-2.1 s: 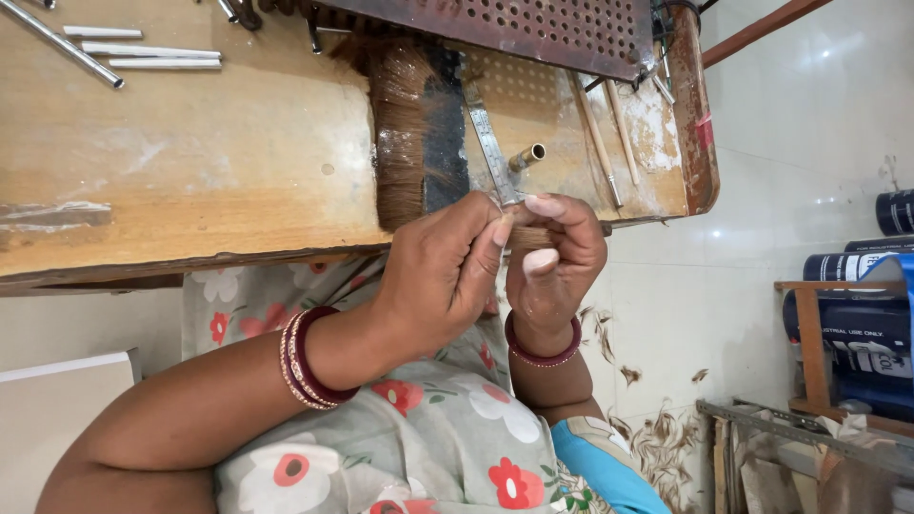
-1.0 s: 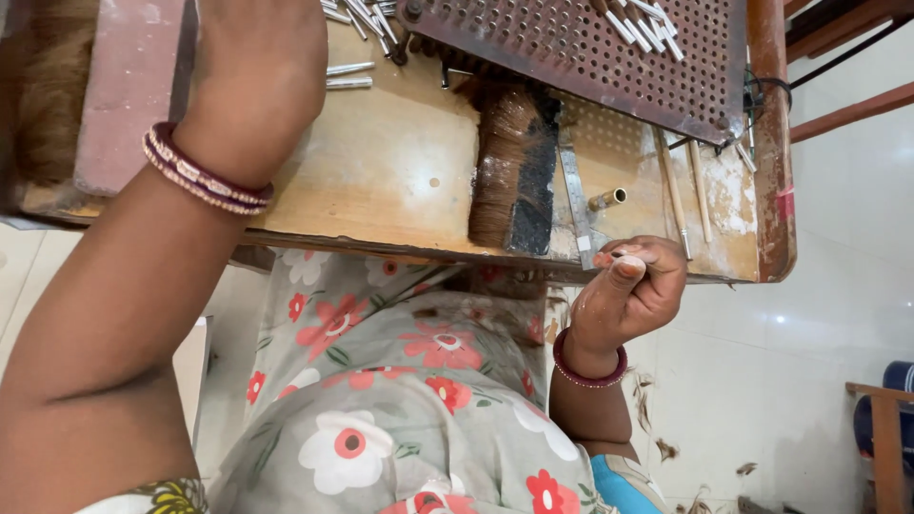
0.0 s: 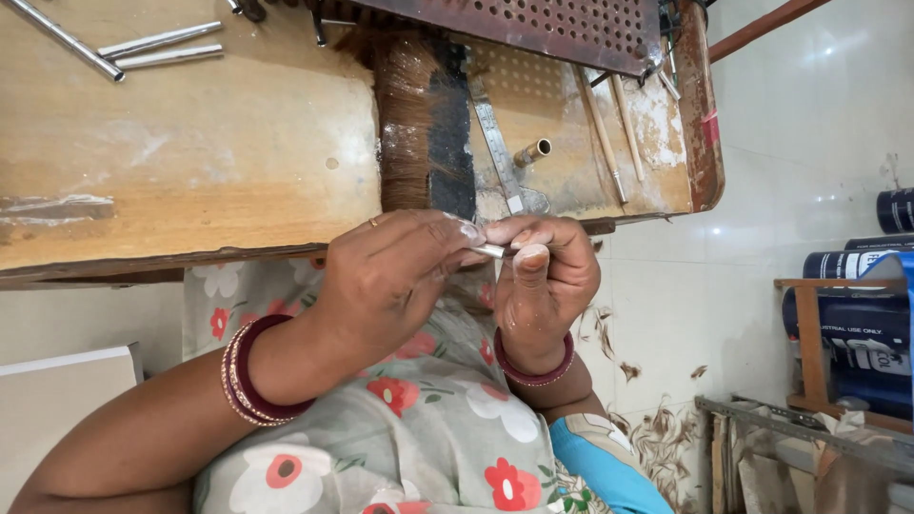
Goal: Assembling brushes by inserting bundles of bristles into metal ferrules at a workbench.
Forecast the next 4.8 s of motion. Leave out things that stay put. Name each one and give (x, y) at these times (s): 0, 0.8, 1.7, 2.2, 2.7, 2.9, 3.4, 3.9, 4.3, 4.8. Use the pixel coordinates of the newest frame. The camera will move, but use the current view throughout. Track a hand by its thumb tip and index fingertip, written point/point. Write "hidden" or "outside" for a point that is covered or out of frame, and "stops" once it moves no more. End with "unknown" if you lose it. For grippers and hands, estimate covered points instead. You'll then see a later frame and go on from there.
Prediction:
short silver ferrule: (486, 250) (488, 255) (474, 260) (461, 262) (467, 268) (460, 247) (361, 184) (390, 207) (436, 240) (466, 279)
brown bristle bundle: (510, 251) (509, 255) (505, 258) (503, 260) hidden hidden hidden (374, 182) (416, 221) (445, 238)
wooden push rod with metal tip: (603, 137) (603, 137) (603, 137) (603, 137) (603, 137) (603, 137) (568, 204) (483, 244) (608, 106) (641, 201)
left hand: (455, 256)/(466, 232) (461, 260)/(465, 240) (449, 264)/(453, 246) (456, 268)/(450, 250) (465, 275)/(461, 248) (449, 257)/(454, 234) (377, 191)/(377, 182) (406, 211)/(408, 201) (442, 244)/(447, 227) (444, 262)/(446, 256)
right hand: (537, 257)/(527, 241) (532, 263)/(529, 246) (483, 284)/(500, 247) (502, 304)/(523, 225) (504, 294)/(502, 251) (515, 248)/(508, 216) (573, 228)/(585, 229) (501, 258)/(518, 255) (547, 209)/(566, 178) (469, 298)/(481, 269)

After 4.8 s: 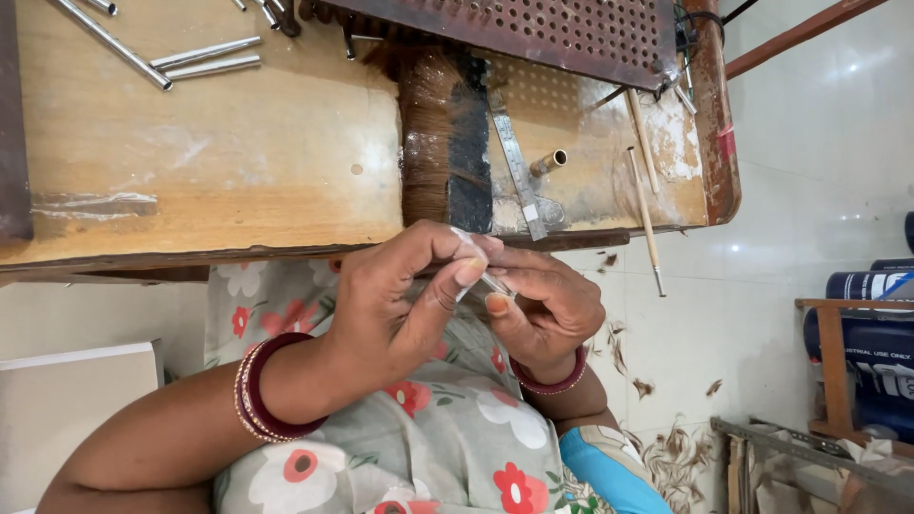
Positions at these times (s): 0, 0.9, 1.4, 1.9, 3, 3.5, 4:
short silver ferrule: (490, 280) (514, 286) (551, 257) (552, 260) hidden hidden hidden
brown bristle bundle: (468, 242) (509, 269) (545, 239) (543, 239) hidden hidden hidden
wooden push rod with metal tip: (647, 221) (647, 221) (647, 221) (647, 221) (657, 190) (623, 154) (597, 138)
left hand: (467, 264)/(469, 259) (508, 297)/(499, 284) (500, 319)/(503, 293) (507, 303)/(503, 281) (389, 118)/(371, 94) (388, 126)/(377, 115) (460, 233)/(432, 133)
right hand: (489, 300)/(501, 273) (504, 312)/(528, 291) (558, 274)/(562, 262) (556, 274)/(568, 268) (664, 194)/(687, 185) (641, 184)/(656, 181) (467, 231)/(482, 215)

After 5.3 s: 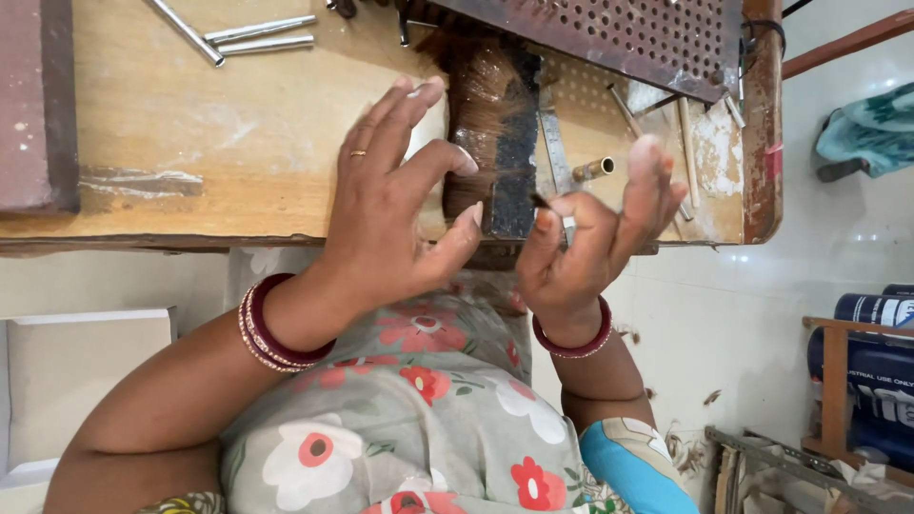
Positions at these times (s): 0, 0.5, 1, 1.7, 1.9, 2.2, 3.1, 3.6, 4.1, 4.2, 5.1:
brass tube mould: (593, 170) (593, 170) (593, 170) (593, 170) (593, 170) (602, 167) (609, 156) stops
brown bristle bundle: (540, 201) (581, 181) (619, 163) (618, 162) (616, 160) hidden hidden hidden (585, 223) (583, 225) (571, 219)
long silver ferrule tube: (266, 44) (266, 44) (266, 44) (266, 44) (266, 44) (266, 44) (266, 44) (266, 44) (266, 44) (266, 44) (307, 17)
left hand: (473, 215)/(463, 184) (534, 243)/(520, 246) (605, 174)/(649, 94) (587, 177)/(645, 92) (585, 141)/(618, 46) (476, 110)/(462, 111) (443, 103)/(424, 107) (448, 112)/(427, 116) (575, 209)/(565, 217) (573, 213)/(560, 228) (275, 18)/(287, 2)
right hand: (550, 212)/(562, 200) (527, 256)/(541, 231) (647, 160)/(638, 159) (587, 209)/(637, 139) (573, 215)/(643, 135) (585, 174)/(620, 143) (575, 159)/(606, 162) (621, 143)/(628, 151) (628, 228)/(612, 221) (622, 233)/(608, 225) (641, 233)/(641, 217)

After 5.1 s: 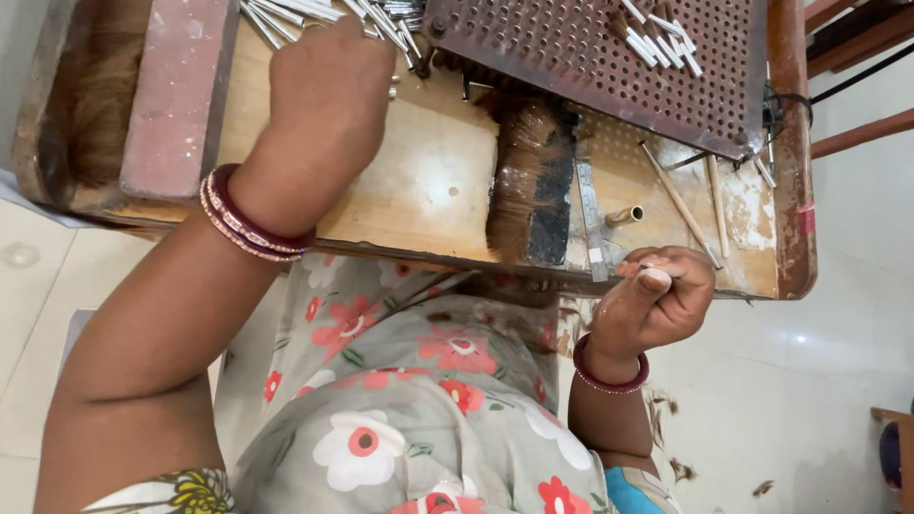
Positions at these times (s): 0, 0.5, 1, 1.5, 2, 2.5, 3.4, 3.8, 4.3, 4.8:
wooden push rod with metal tip: (681, 206) (681, 206) (681, 206) (681, 206) (681, 206) (681, 206) (681, 206) (681, 206) (610, 284) (570, 268)
brown bristle bundle: (595, 265) (590, 262) (583, 282) (585, 290) (588, 299) (577, 286) hidden hidden hidden (494, 191)
long silver ferrule tube: (390, 91) (517, 195) hidden hidden hidden hidden hidden (415, 87) stops
short silver ferrule: hidden (532, 193) (566, 270) (566, 278) (553, 281) (550, 277) (600, 279) (551, 233) (511, 197) (519, 214)
left hand: (367, 91)/(377, 81) (496, 195)/(506, 175) (536, 271)/(547, 249) (537, 282)/(554, 258) (513, 283)/(544, 264) (529, 285)/(539, 265) (497, 238)/(515, 221) (548, 250)/(549, 237) (506, 204)/(507, 200) (516, 227)/(514, 223)
right hand: (656, 278)/(658, 267) (619, 271)/(613, 261) (611, 282)/(599, 269) (579, 287)/(600, 281) (556, 313)/(586, 268) (578, 331)/(606, 262) (606, 287)/(610, 274) (616, 241)/(624, 229) (626, 291)/(641, 290) (577, 281)/(594, 280)

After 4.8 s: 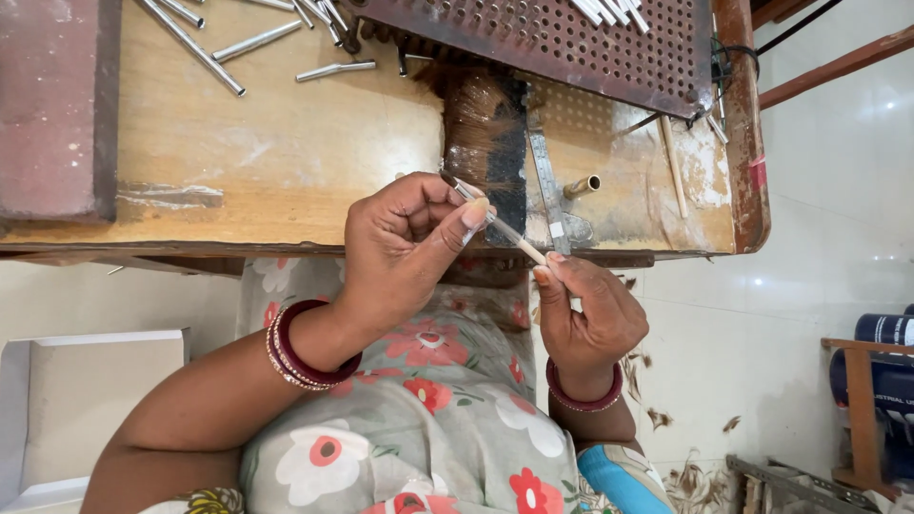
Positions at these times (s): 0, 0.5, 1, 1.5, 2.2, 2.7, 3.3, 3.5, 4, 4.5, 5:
wooden push rod with metal tip: (531, 253) (635, 166) stops
brown bristle bundle: (447, 176) (505, 242) (511, 252) (516, 260) (573, 258) (564, 257) hidden hidden hidden hidden hidden
short silver ferrule: (473, 200) (518, 259) (518, 284) (522, 276) (578, 278) (570, 277) hidden hidden hidden hidden hidden
brown bristle bundle: hidden hidden hidden hidden hidden hidden hidden hidden hidden (463, 199) (518, 221)
left hand: (471, 214)/(469, 209) (507, 263)/(514, 253) (498, 260)/(500, 261) (512, 284)/(505, 274) (520, 336)/(520, 308) (522, 332)/(526, 307) (460, 231)/(461, 141) (469, 221)/(458, 126) (438, 176)/(412, 114) (454, 214)/(449, 192) (469, 217)/(459, 194)
right hand: (541, 263)/(559, 261) (554, 269)/(566, 238) (520, 304)/(534, 281) (505, 296)/(523, 287) (583, 288)/(586, 279) (576, 288)/(579, 279) (608, 135)/(608, 121) (514, 231)/(527, 208) (469, 221)/(476, 201) (473, 201)/(478, 198) (526, 230)/(536, 217)

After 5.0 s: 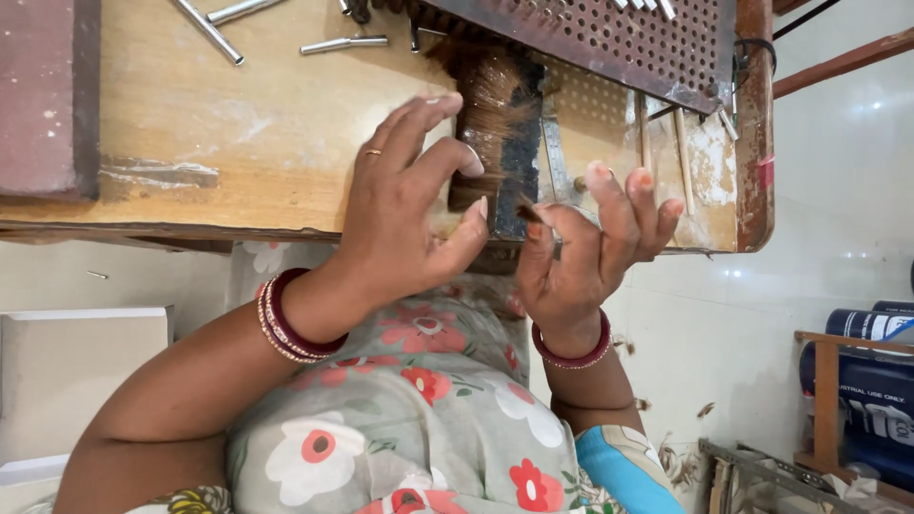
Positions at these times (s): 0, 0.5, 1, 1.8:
brown bristle bundle: (530, 214) (552, 233) (576, 253) (617, 188)
left hand: (479, 209)/(469, 184) (532, 242)/(515, 244) (554, 242)/(537, 250) (580, 190)/(628, 122)
right hand: (538, 224)/(548, 210) (531, 257)/(541, 235) (568, 279)/(588, 224) (621, 178)/(616, 182)

